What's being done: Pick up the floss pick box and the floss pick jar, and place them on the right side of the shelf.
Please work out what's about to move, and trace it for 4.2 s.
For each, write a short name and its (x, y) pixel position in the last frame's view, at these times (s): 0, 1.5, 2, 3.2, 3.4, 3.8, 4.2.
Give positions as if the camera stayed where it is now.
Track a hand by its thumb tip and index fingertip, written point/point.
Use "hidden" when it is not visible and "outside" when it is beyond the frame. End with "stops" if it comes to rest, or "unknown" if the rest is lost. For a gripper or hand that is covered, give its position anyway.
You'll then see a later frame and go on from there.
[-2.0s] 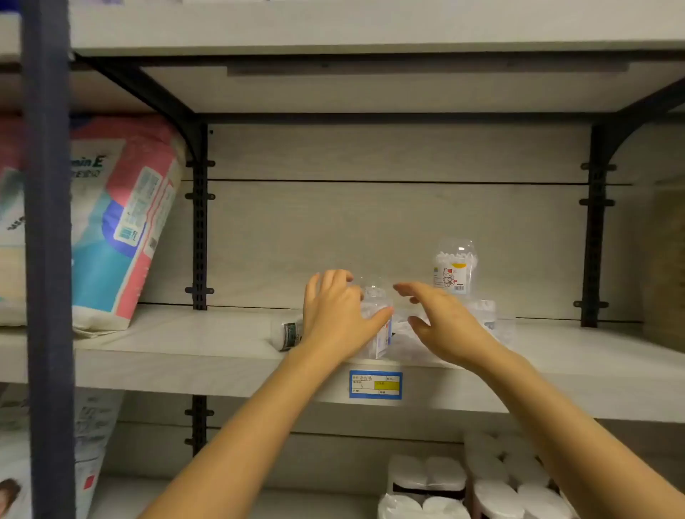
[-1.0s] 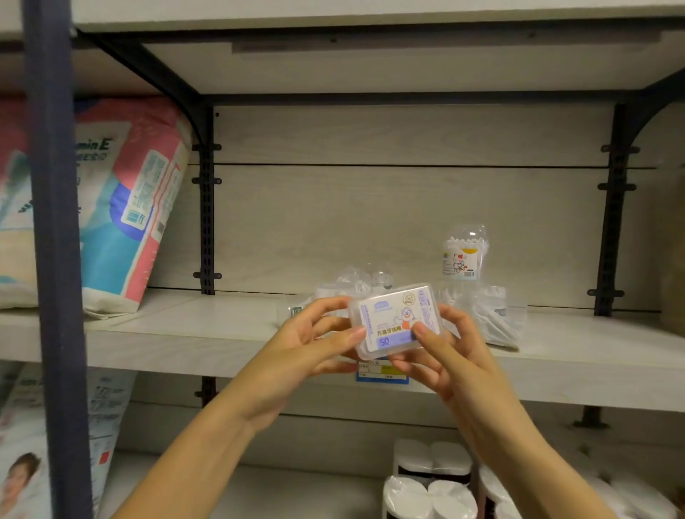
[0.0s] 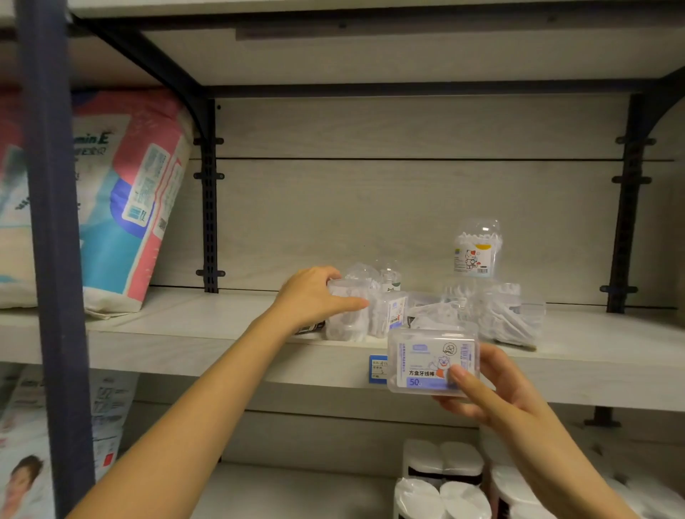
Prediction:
flat floss pick box with purple label: (433, 362) (417, 352) (417, 363) outside outside (662, 321) (672, 320)
round floss pick jar with black and green label: (348, 309) (340, 347) (325, 353) (681, 306) (674, 287) (653, 279) (659, 285)
left hand: (367, 300)/(340, 271) (322, 344)/(370, 347) (299, 350)/(357, 355) outside/(647, 287) outside/(641, 266) outside/(625, 262) outside/(646, 270)
right hand: (462, 387)/(436, 347) (447, 370)/(419, 339) (442, 375)/(420, 354) outside outside outside/(671, 305) outside/(661, 298)

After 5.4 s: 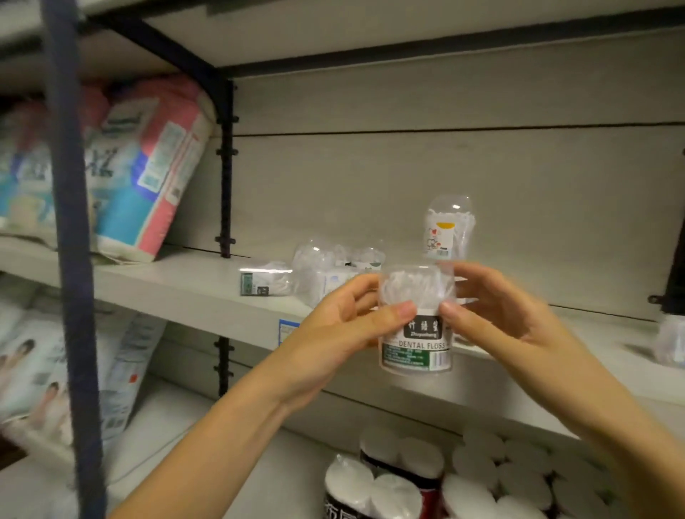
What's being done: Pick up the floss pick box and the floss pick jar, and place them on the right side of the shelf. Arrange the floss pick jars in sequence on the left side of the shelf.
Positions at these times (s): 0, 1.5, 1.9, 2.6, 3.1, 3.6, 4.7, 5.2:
round floss pick jar with black and green label: (416, 319) (156, 255) stops
round floss pick jar with black and green label: (265, 280) (265, 280) (265, 280) (259, 258) (237, 243) (211, 243) (175, 258) (175, 258)
left hand: (408, 311)/(415, 280) (147, 248)/(170, 231) (200, 239)/(221, 221) (256, 252)/(259, 240) (212, 229)/(245, 234) (191, 234)/(215, 216) (146, 237)/(194, 216) (297, 267)/(308, 227)
right hand: (439, 305)/(428, 266) (146, 244)/(169, 225) (247, 244)/(234, 224) (279, 262)/(315, 234) (279, 263)/(315, 237) (170, 212)/(198, 183) (193, 229)/(226, 214) (301, 267)/(347, 251)

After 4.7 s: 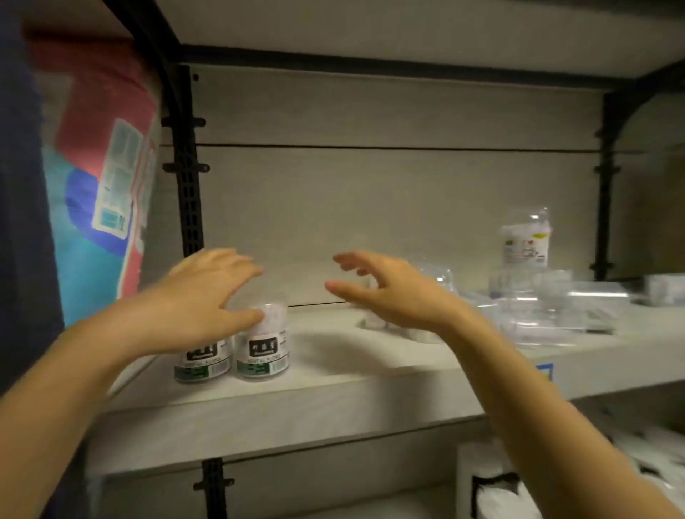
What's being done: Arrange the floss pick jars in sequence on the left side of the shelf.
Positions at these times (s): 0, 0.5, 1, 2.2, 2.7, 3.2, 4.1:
domed floss pick jar with cartoon label: (430, 294) (435, 300) (420, 288) hidden hidden outside outside
flat floss pick box with purple label: (471, 325) (471, 325) (470, 320) hidden hidden outside (668, 295)
left hand: (282, 313)/(279, 264) (463, 301)/(423, 254) (456, 280)/(412, 262) unknown
right hand: (324, 283)/(329, 254) (475, 300)/(476, 273) (484, 309)/(449, 293) unknown

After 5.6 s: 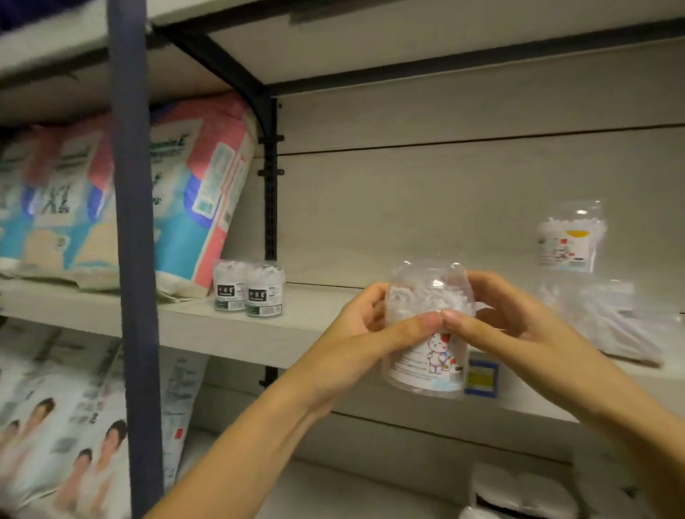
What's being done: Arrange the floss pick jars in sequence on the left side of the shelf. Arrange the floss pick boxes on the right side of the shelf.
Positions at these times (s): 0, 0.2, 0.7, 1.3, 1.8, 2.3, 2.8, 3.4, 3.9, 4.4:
domed floss pick jar with cartoon label: (428, 326) (327, 289) (305, 255) (325, 293) (337, 289) (340, 287) (332, 287) (330, 281) stops
flat floss pick box with purple label: hidden hidden (377, 297) (377, 297) (377, 297) (377, 297) (373, 296) (449, 217) (469, 251) (436, 259)
flat floss pick box with purple label: hidden hidden (409, 298) (409, 298) (409, 298) (409, 298) (410, 297) (412, 296) (420, 302) (376, 265)
left hand: (441, 325)/(425, 290) (324, 286)/(332, 262) (295, 252)/(307, 235) (313, 290)/(325, 259) (327, 285)/(335, 258) (335, 282)/(341, 250) (343, 278)/(353, 253) (418, 280)/(413, 276) (454, 302)/(440, 291) (391, 308)/(396, 252)
right hand: (451, 315)/(433, 275) (315, 276)/(333, 242) (286, 245)/(313, 222) (316, 283)/(335, 260) (329, 283)/(346, 260) (385, 257)/(389, 249) (384, 304)/(372, 292) (446, 236)/(475, 222) (452, 284)/(466, 242) (437, 298)/(442, 256)

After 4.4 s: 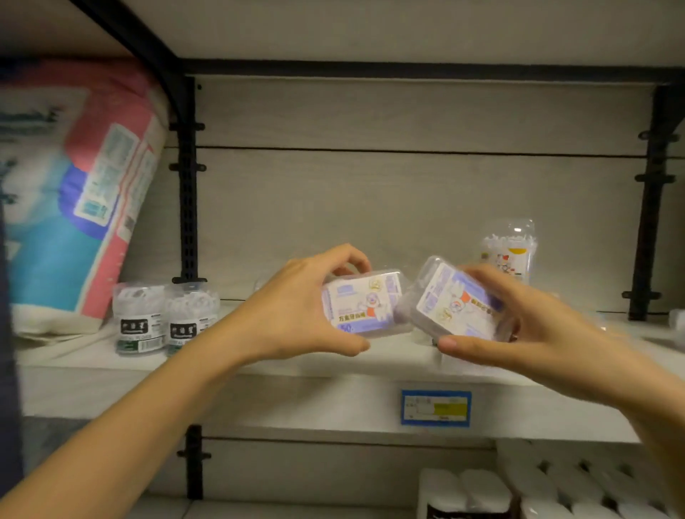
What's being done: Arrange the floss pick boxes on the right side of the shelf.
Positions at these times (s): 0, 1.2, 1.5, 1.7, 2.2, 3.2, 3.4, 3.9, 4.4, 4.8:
flat floss pick box with purple label: (458, 307) outside outside outside outside outside stops
flat floss pick box with purple label: (364, 304) outside outside outside outside (643, 328) (641, 328) (655, 328) stops
domed floss pick jar with cartoon label: (508, 250) (508, 250) (508, 250) (508, 250) (508, 250) (508, 250) (508, 250) (508, 250) (509, 251) (521, 229)
left hand: (373, 348)/(375, 280) outside outside outside outside (617, 312)/(610, 305) (616, 313)/(606, 305) (596, 303)/(584, 307) (456, 330)/(446, 316) (489, 370)/(486, 336)
right hand: (449, 348)/(435, 289) outside outside outside outside (651, 317)/(618, 306) (650, 315)/(617, 309) (638, 295)/(605, 275) (484, 255)/(528, 215) (494, 245)/(529, 223)

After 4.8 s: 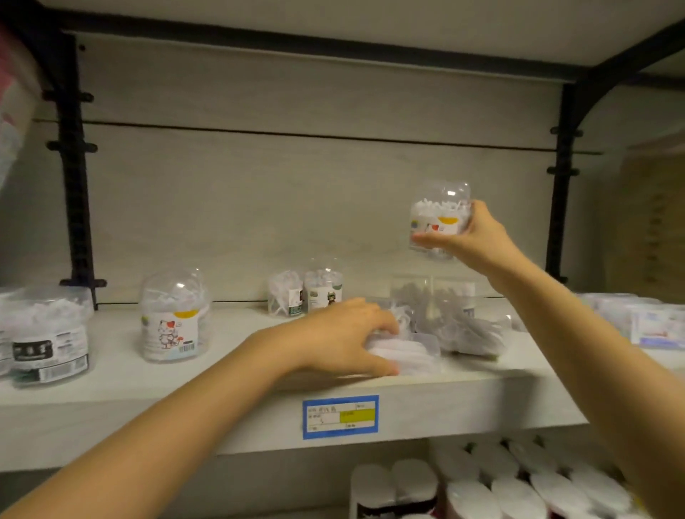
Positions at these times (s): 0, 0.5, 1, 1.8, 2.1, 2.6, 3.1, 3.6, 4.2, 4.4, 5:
flat floss pick box with purple label: (405, 354) (343, 275) (282, 288) (276, 300) (309, 299) (539, 302) (564, 317) (567, 319) (644, 320) hidden hidden
domed floss pick jar with cartoon label: (440, 218) (510, 247) (378, 304) (415, 299) (431, 315) outside outside outside outside (621, 296) (114, 301)
left hand: (402, 366)/(403, 329) (354, 292)/(355, 258) (299, 318)/(275, 242) (281, 279)/(291, 273) (324, 280)/(334, 277) (559, 289)/(548, 280) (584, 304)/(562, 296) (589, 307)/(570, 299) (667, 252)/(650, 268) (649, 283)/(578, 263) (140, 262)/(150, 242)
right hand: (413, 235)/(447, 212) (536, 278)/(464, 249) (381, 303)/(334, 293) (436, 350)/(395, 281) (406, 364)/(415, 287) outside/(672, 253) outside outside outside/(667, 235) (665, 321)/(598, 240) (123, 291)/(141, 203)

